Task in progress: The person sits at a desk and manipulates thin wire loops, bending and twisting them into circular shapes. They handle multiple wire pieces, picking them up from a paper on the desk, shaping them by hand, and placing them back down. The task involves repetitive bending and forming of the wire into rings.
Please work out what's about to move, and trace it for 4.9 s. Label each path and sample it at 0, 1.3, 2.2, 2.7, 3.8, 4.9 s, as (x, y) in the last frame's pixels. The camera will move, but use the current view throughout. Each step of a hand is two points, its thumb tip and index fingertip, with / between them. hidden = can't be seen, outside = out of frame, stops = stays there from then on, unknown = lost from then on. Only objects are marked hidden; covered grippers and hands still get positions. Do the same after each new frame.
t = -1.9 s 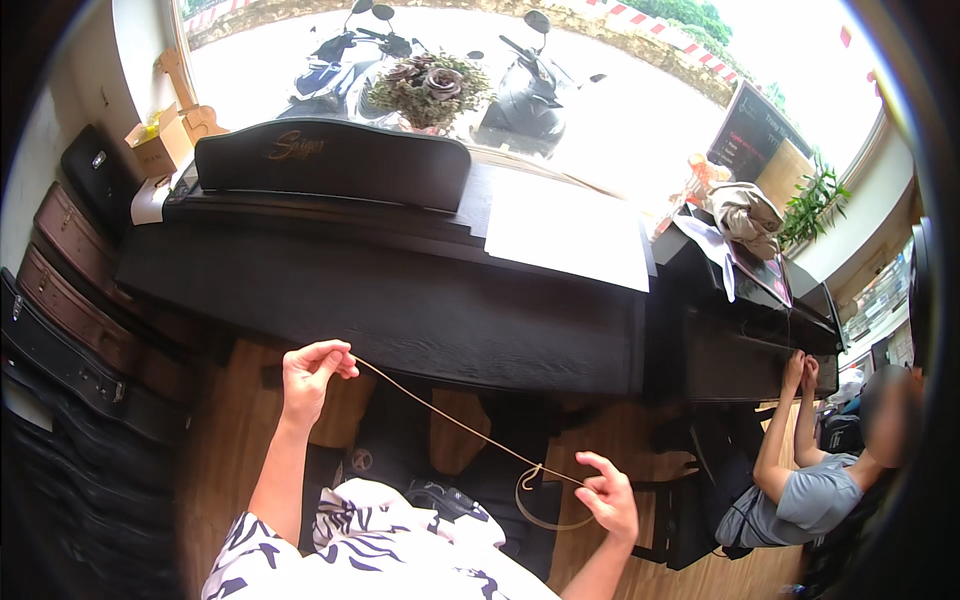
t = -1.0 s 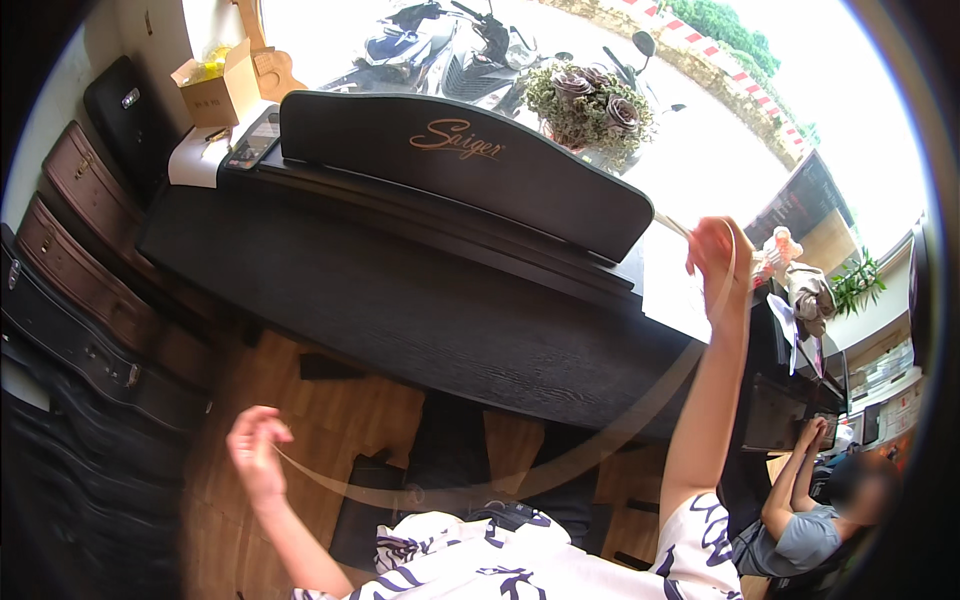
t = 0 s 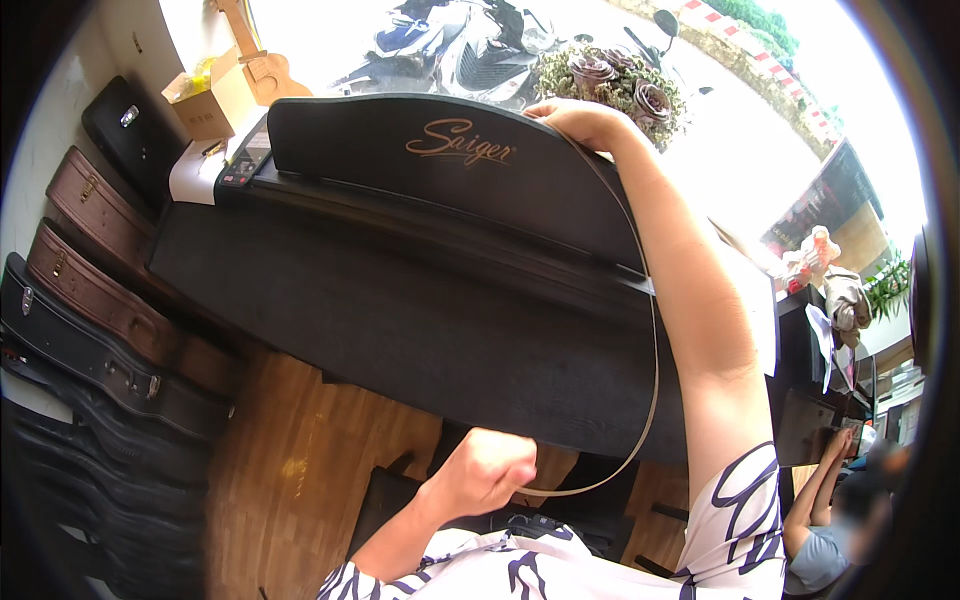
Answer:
thin brass-colored wire: (655, 322) (681, 272) (714, 278) (690, 255) (687, 308) (687, 308)
thin brass-colored wire: hidden hidden (753, 329) (753, 329) (712, 373) (674, 408)
left hand: (540, 463)/(514, 469) (586, 356)/(589, 351) (580, 307)/(579, 306) (576, 297)/(561, 308) (559, 305)/(537, 293) (633, 384)/(636, 382)
right hand: (517, 134)/(512, 130) (592, 278)/(594, 302) (605, 295)/(604, 285) (674, 359)/(672, 352) (688, 373)/(687, 373) (656, 391)/(659, 378)

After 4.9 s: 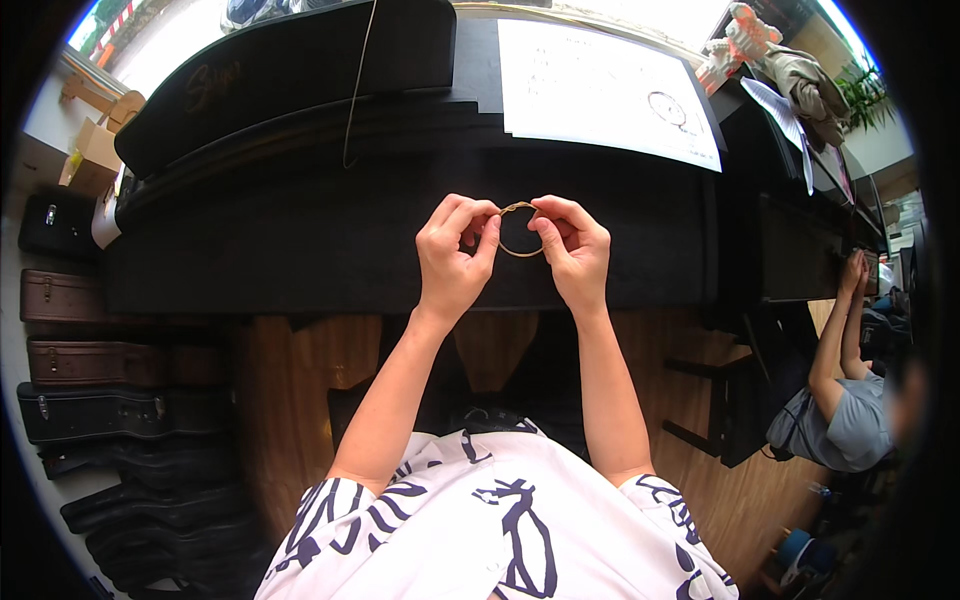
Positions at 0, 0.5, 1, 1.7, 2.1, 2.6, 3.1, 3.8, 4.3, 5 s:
thin brass-colored wire: (519, 229) (509, 250) (507, 243) (515, 242) (519, 245) (511, 236) (520, 230) (532, 229) (535, 225) (533, 235)
left hand: (494, 218)/(495, 214) (507, 225)/(510, 219) (488, 215)/(488, 213) (509, 227)/(517, 216) (505, 228)/(511, 226) (503, 221)/(501, 209) (513, 228)/(505, 205) (503, 217)/(500, 205) (504, 216)/(506, 208) (498, 219)/(510, 204)
right hand: (536, 220)/(536, 203) (524, 228)/(521, 222) (530, 229)/(527, 228) (537, 228)/(526, 232) (542, 227)/(529, 230) (538, 225)/(527, 221) (554, 217)/(545, 219) (558, 212)/(549, 215) (550, 219)/(544, 219) (535, 221)/(532, 208)

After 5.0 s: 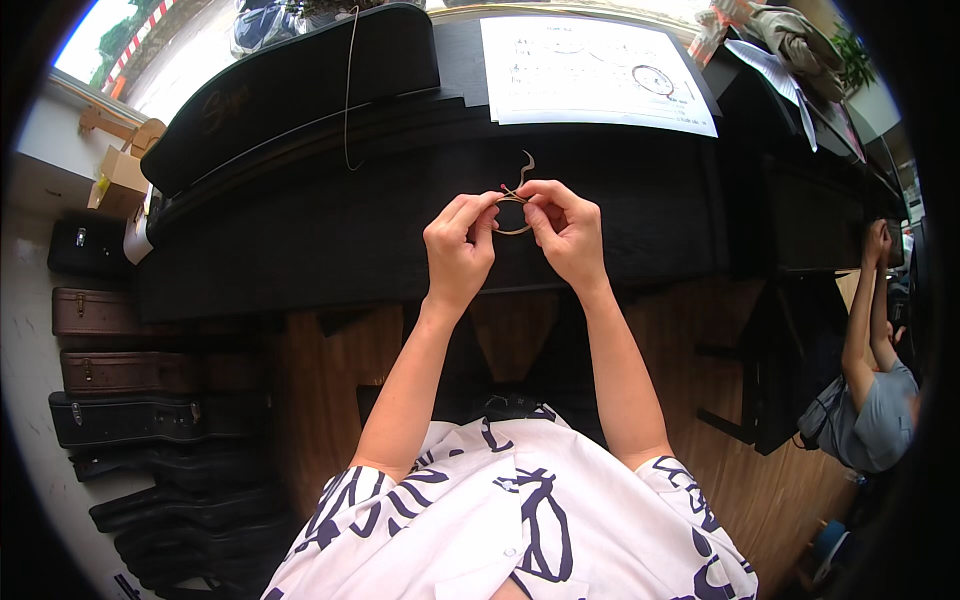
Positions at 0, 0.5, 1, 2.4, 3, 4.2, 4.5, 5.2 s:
thin brass-colored wire: (511, 214) (506, 219) (501, 212) (502, 207) (496, 248) (272, 453) (207, 498) (233, 465)
left hand: (491, 207)/(500, 190) (493, 207)/(499, 198) (495, 216)/(502, 210) (502, 218)/(502, 215) (456, 315)/(454, 317) (393, 382)/(384, 361) (341, 420)/(323, 416) (284, 378)/(278, 380)
right hand: (527, 205)/(522, 193) (527, 205)/(521, 205) (536, 200)/(528, 195) (535, 201)/(530, 204) (530, 199)/(531, 211) (411, 390)/(404, 385) (351, 423)/(350, 414) (281, 375)/(299, 391)

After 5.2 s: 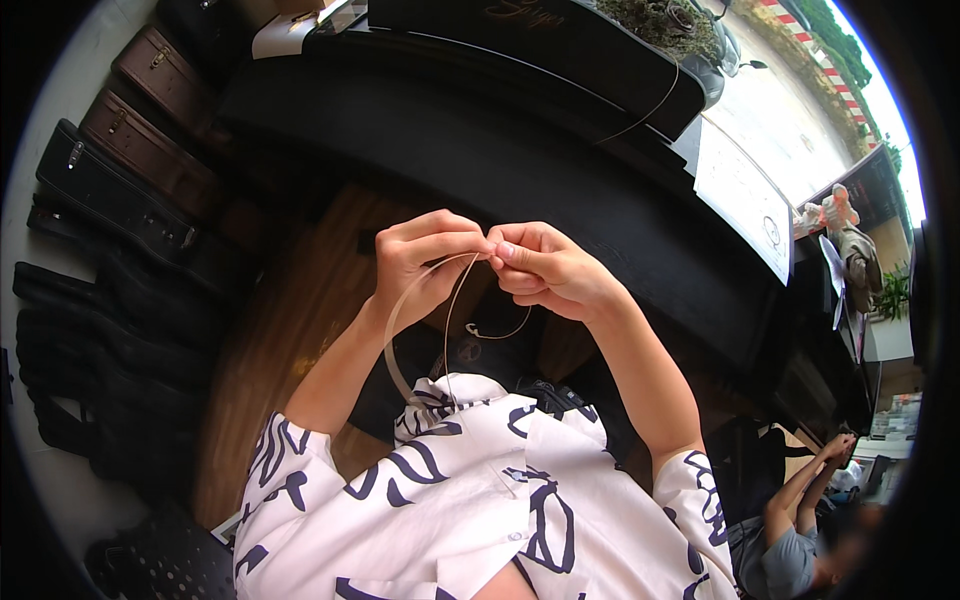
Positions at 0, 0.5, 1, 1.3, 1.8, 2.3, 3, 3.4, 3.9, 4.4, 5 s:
thin brass-colored wire: (458, 285) (341, 289) (508, 39) (535, 33) (591, 38) (534, 44) (550, 33) (624, 79) stops
left hand: (483, 246)/(488, 242) (354, 153)/(351, 153) (345, 154)/(345, 158) (433, 147)/(433, 144) (481, 114)/(484, 109) (494, 114)/(496, 108) (507, 115)/(505, 106) (651, 183)/(659, 180) (758, 226)/(759, 223) (760, 226)/(761, 226) (736, 218)/(731, 216)
right hand: (499, 240)/(500, 265) (613, 346)/(615, 364) outside outside outside (570, 11)/(571, 14) (642, 209)/(639, 202) (695, 259)/(692, 255) (697, 259)/(696, 254) (694, 259)/(692, 255) (708, 261)/(705, 256)

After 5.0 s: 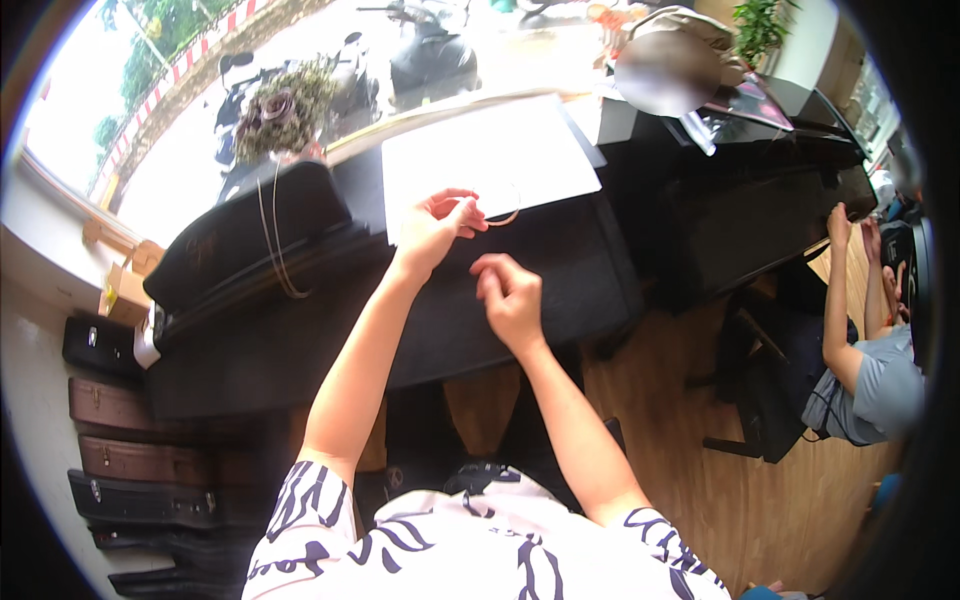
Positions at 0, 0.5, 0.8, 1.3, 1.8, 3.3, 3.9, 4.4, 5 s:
coiled copper-colored wire: (498, 202) (461, 293) (461, 294) (462, 296) (461, 297) (471, 302) (464, 309) (468, 314) (463, 302)
left hand: (474, 200)/(477, 198) (444, 295)/(443, 286) (443, 293)/(442, 287) (443, 295)/(443, 294) (440, 295)/(439, 293) (452, 301)/(451, 294) (448, 301)/(449, 298) (455, 304)/(455, 303) (431, 292)/(423, 268)
right hand: (486, 271)/(478, 269) (479, 282)/(475, 281) (482, 283)/(477, 277) (482, 282)/(483, 271) (483, 285)/(476, 279) (480, 300)/(474, 297) (474, 294)/(473, 285) (477, 294)/(477, 303) (484, 284)/(478, 286)

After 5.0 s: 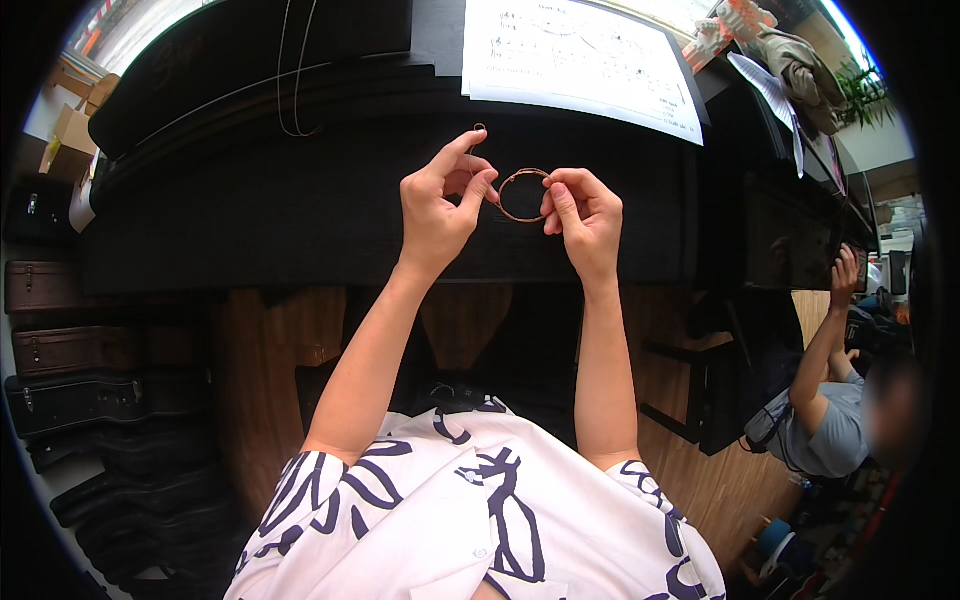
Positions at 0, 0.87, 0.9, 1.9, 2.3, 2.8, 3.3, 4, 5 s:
coiled copper-colored wire: (523, 195) (513, 208) (513, 208) (511, 213) (479, 299) (465, 389) (452, 413) (450, 413) (442, 379)
left hand: (489, 171)/(490, 139) (499, 187)/(508, 172) (498, 187)/(508, 172) (512, 194)/(520, 188) (475, 268)/(473, 270) (417, 391)/(414, 374) (444, 402)/(452, 393) (434, 410)/(434, 407) (419, 399)/(426, 377)
right hand: (554, 183)/(544, 183) (539, 189)/(530, 186) (539, 189)/(530, 185) (524, 193)/(517, 184) (506, 268)/(498, 260) (495, 379)/(486, 371) (471, 395)/(466, 390) (471, 388)/(470, 385) (459, 369)/(456, 368)

